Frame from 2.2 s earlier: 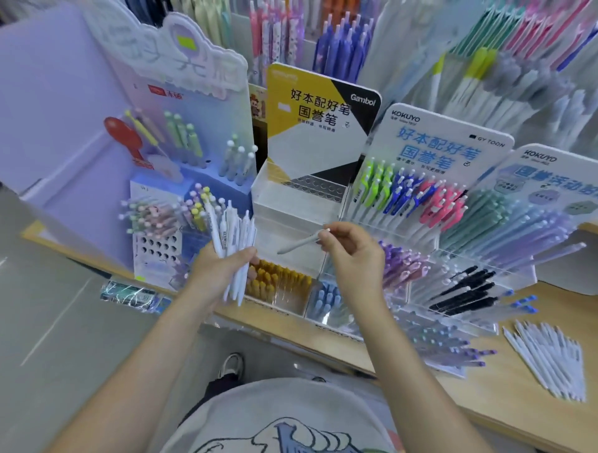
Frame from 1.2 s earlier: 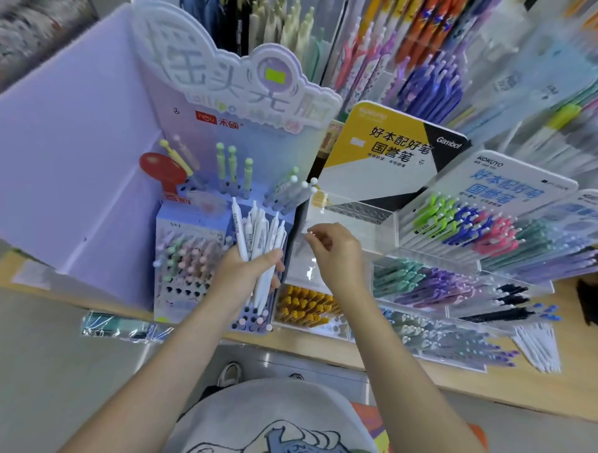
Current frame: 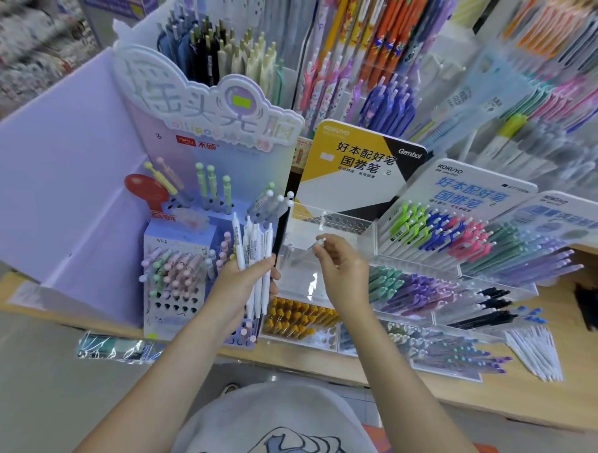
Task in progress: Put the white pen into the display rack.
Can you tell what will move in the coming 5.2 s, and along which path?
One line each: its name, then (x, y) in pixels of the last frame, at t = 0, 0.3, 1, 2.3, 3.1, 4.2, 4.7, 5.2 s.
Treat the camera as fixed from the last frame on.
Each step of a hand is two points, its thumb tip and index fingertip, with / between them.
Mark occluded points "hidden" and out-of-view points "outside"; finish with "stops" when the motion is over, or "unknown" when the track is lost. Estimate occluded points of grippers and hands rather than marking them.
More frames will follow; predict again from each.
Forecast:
bunch of white pens: (254, 262) (250, 263) (268, 268) (259, 265) (281, 272) (271, 270) (283, 272) (285, 270)
white pen: (313, 247) (299, 251) hidden hidden hidden hidden hidden hidden
white pen: hidden hidden hidden hidden (299, 277) (308, 260) hidden hidden
left hand: (272, 257)/(276, 263) (269, 260)/(272, 262) (287, 269)/(290, 267) (279, 260)/(278, 272) (299, 273)/(302, 270) (289, 263)/(290, 271) (302, 265)/(299, 276) (300, 269)/(296, 273)
right hand: (318, 247)/(319, 238) (304, 251)/(306, 244) (307, 246)/(299, 257) (315, 249)/(316, 241) (315, 254)/(311, 262) (318, 251)/(319, 243) (357, 248)/(350, 251) (347, 250)/(346, 247)

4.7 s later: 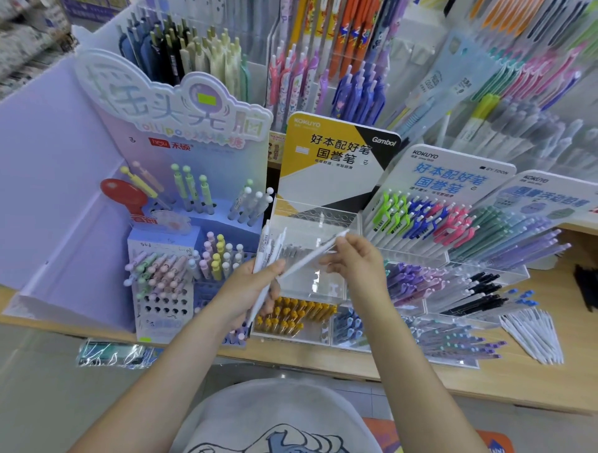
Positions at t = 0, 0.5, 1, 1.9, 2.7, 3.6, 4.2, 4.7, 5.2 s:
bunch of white pens: (266, 268) (268, 266) (269, 267) (277, 271) (274, 270) (295, 265) (291, 263) (288, 261) (315, 262)
white pen: hidden hidden hidden (338, 251) (315, 257) hidden hidden hidden hidden
white pen: hidden hidden hidden hidden hidden (343, 256) (339, 252) (320, 256) hidden
left hand: (284, 260)/(283, 271) (283, 264)/(279, 268) (283, 263)/(290, 266) (290, 268)/(297, 271) (289, 263)/(298, 267) (305, 262)/(317, 262) (296, 264)/(308, 272) (293, 258)/(305, 261) (322, 267)/(333, 270)
right hand: (339, 240)/(333, 243) (330, 242)/(330, 240) (310, 253)/(315, 249) (346, 248)/(350, 238) (320, 251)/(320, 246) (357, 250)/(357, 241) (350, 244)/(351, 237) (324, 250)/(326, 247) (347, 246)/(343, 245)

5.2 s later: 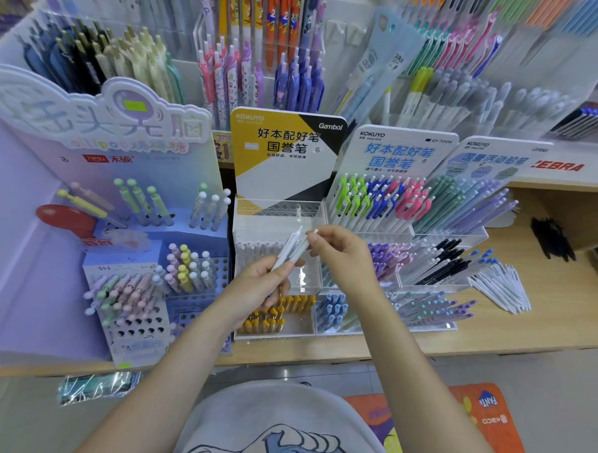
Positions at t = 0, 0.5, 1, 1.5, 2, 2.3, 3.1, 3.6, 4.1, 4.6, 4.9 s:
white pen: (299, 251) (329, 235) (315, 242) (301, 247) hidden hidden hidden hidden hidden hidden hidden
white pen: hidden (267, 248) (267, 255) (273, 259) (314, 248) (330, 241) (309, 252) hidden hidden hidden hidden
left hand: (290, 261)/(302, 261) (268, 253)/(283, 259) (263, 248)/(284, 258) (270, 249)/(290, 259) (308, 249)/(310, 251) (295, 255)/(280, 222) (289, 258)/(277, 222) (294, 248)/(281, 225) (539, 318)/(529, 306) (508, 292)/(489, 288) (498, 277)/(467, 273)
right hand: (312, 235)/(308, 236) (344, 224)/(346, 218) (321, 232)/(320, 225) (306, 239)/(306, 236) (346, 225)/(342, 222) (342, 231)/(340, 224) (312, 244)/(316, 241) (338, 243)/(336, 242) (537, 315)/(534, 310) (541, 296)/(541, 292) (516, 284)/(519, 287)

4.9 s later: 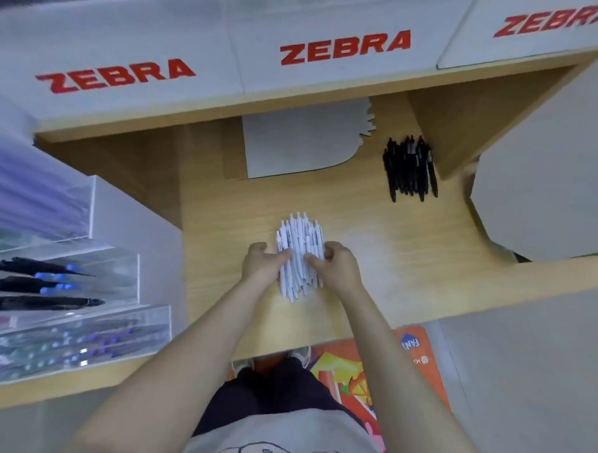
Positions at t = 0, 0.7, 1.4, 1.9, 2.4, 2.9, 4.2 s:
bunch of white pens: (300, 255) (298, 256) (284, 257) (253, 286) outside outside outside
white pen: hidden hidden hidden (271, 269) outside outside outside
left hand: (290, 249)/(264, 245) (297, 257)/(295, 250) (285, 243)/(288, 249) (267, 269)/(280, 266) outside/(8, 419) outside outside
right hand: (307, 256)/(319, 258) (302, 252)/(301, 248) (301, 254)/(294, 253) (263, 279)/(246, 289) outside outside outside

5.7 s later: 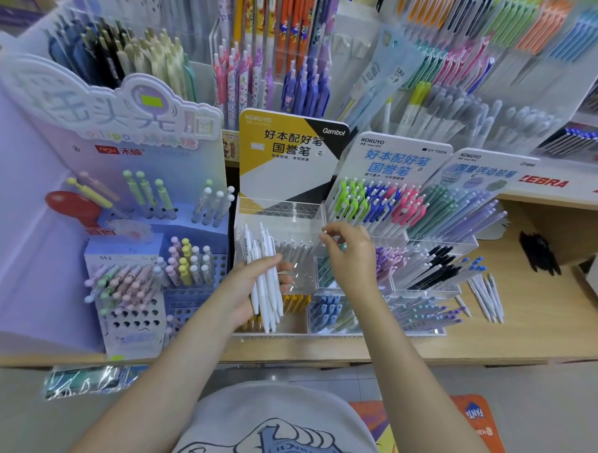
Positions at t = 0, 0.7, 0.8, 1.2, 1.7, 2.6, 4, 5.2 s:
bunch of white pens: (263, 277) (268, 282) (268, 281) (228, 285) (184, 285) (186, 281) (182, 293) (199, 276)
white pen: hidden hidden hidden (275, 257) (251, 247) (233, 251) hidden hidden
left hand: (284, 257)/(288, 259) (291, 270)/(297, 266) (290, 272)/(294, 268) (253, 263)/(260, 268) (204, 273)/(213, 264) (204, 266)/(216, 267) (197, 269)/(209, 268) (215, 261)/(226, 257)
right hand: (323, 235)/(322, 230) (318, 245)/(324, 240) (314, 239)/(314, 238) (296, 228)/(292, 231) (260, 240)/(258, 235) (238, 244)/(239, 243) (248, 258)/(247, 253) (272, 240)/(268, 231)

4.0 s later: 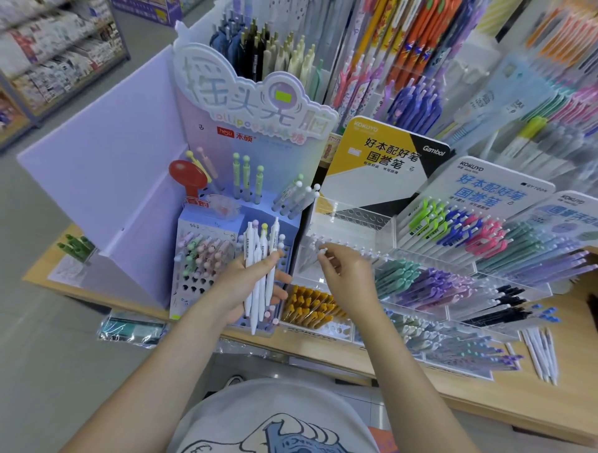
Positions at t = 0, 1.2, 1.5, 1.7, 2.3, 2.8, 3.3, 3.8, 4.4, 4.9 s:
bunch of white pens: (261, 272) (278, 260) (278, 258) (278, 257) (288, 266) (278, 259) (271, 261) (297, 267) (285, 260) (286, 257)
white pen: hidden hidden hidden hidden (305, 265) (343, 249) (318, 257) hidden hidden hidden
white pen: hidden hidden hidden hidden hidden hidden hidden (318, 264) (363, 254) (338, 253)
left hand: (279, 253)/(286, 255) (296, 249)/(304, 248) (295, 242)/(302, 244) (295, 257)/(300, 245) (310, 267)/(314, 263) (294, 257)/(302, 253) (288, 255)/(297, 247) (316, 272)/(320, 270) (300, 258)/(299, 263) (302, 251)/(304, 252)
right hand: (322, 254)/(320, 249) (346, 242)/(344, 232) (340, 239)/(339, 230) (336, 241)/(334, 231) (328, 233)/(322, 238) (359, 242)/(351, 236) (326, 254)/(323, 249) (342, 242)/(332, 247) (389, 240)/(383, 234) (346, 249)/(342, 243)

